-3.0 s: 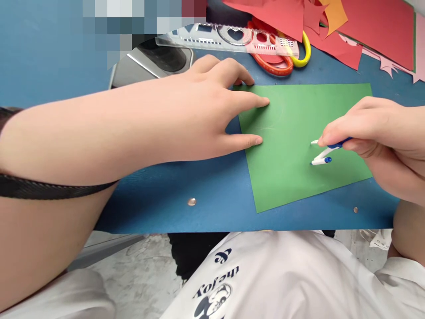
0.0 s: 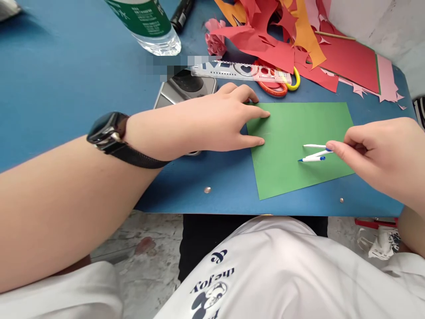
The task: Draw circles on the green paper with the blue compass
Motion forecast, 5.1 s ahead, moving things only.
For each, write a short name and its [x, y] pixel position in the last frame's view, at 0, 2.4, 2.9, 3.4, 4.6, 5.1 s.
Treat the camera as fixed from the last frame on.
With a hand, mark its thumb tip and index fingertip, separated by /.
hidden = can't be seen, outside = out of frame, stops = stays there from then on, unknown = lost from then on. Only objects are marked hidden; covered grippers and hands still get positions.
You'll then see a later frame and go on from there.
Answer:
blue and white drawing compass: [319, 153] [345, 90] [339, 84] [336, 86] [337, 90] [337, 90]
left hand: [266, 137]/[266, 117] [250, 140]/[253, 124] stops
right hand: [332, 146]/[362, 162] [346, 89]/[352, 75] [353, 76]/[340, 79] [335, 72]/[346, 79] [344, 87]/[349, 83] [344, 88]/[350, 83]

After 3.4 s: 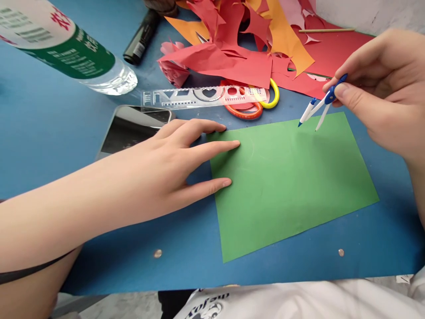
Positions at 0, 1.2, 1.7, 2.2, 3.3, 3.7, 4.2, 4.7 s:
blue and white drawing compass: [323, 102] [330, 102] [331, 102] [331, 102] [328, 102] [318, 114] stops
right hand: [315, 86]/[339, 88] [341, 96]/[346, 92] [341, 98]/[347, 92] [343, 98]/[346, 92] [337, 95]/[345, 90] [334, 106]/[331, 108] [334, 109]/[331, 109] [332, 110]/[330, 109]

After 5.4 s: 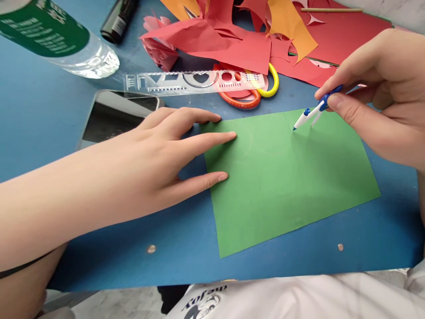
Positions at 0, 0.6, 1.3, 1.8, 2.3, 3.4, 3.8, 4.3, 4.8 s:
blue and white drawing compass: [317, 107] [317, 106] [321, 95] [324, 92] stops
right hand: [337, 101]/[334, 98] [334, 100]/[329, 96] [338, 92]/[341, 83] [336, 83]/[339, 79] [333, 81]/[334, 76] [338, 88]/[339, 86] [336, 88]/[337, 86] [335, 85]/[332, 81] [335, 85]/[334, 85]

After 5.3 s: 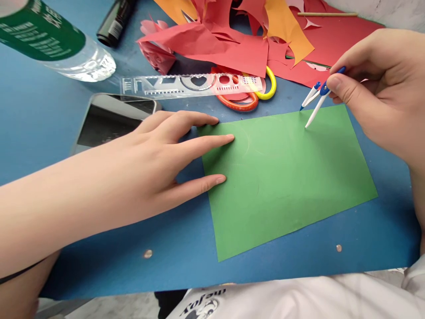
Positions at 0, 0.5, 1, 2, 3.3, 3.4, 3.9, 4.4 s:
blue and white drawing compass: [319, 95] [319, 96] [315, 99] [313, 102] [312, 109] stops
right hand: [327, 81]/[327, 83] [326, 84]/[325, 83] [324, 90]/[323, 89] [327, 94]/[318, 92] [326, 97]/[315, 98] [327, 97]/[315, 98] [329, 101]/[312, 98] [329, 101]/[314, 99]

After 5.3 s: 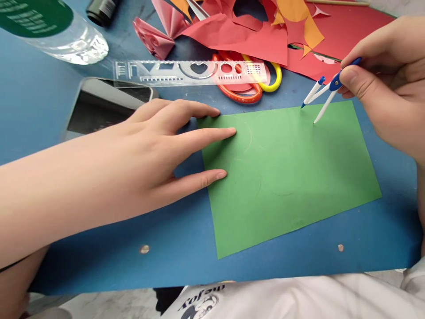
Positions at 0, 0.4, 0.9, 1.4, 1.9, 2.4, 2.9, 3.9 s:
blue and white drawing compass: [328, 90] [333, 88] [327, 90] [328, 110] [315, 106] [335, 89] [338, 124] [325, 127]
left hand: [211, 166]/[232, 136] [213, 167]/[232, 136] [213, 166]/[232, 135] [213, 167]/[234, 135] [219, 164]/[236, 133] [223, 167]/[235, 133] [225, 169]/[236, 132] [227, 160]/[240, 131]
right hand: [342, 85]/[336, 80] [344, 81]/[338, 73] [339, 79]/[336, 80] [349, 105]/[327, 100] [335, 83]/[311, 89] [355, 68]/[358, 73] [352, 112]/[396, 129] [341, 119]/[384, 136]

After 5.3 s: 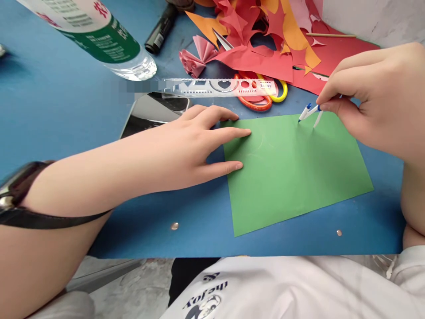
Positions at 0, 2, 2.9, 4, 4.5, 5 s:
blue and white drawing compass: [313, 111] [326, 103] [320, 107] [325, 100] [329, 104] [330, 117]
left hand: [237, 158]/[246, 137] [263, 168]/[246, 138] [266, 169]/[244, 151] [264, 170]/[239, 150] [264, 171]/[240, 151] [259, 169]/[240, 151]
right hand: [334, 98]/[326, 113] [353, 87]/[340, 91] [342, 91]/[322, 93] [347, 83]/[340, 83] [348, 88]/[349, 87] [348, 103]/[355, 107]

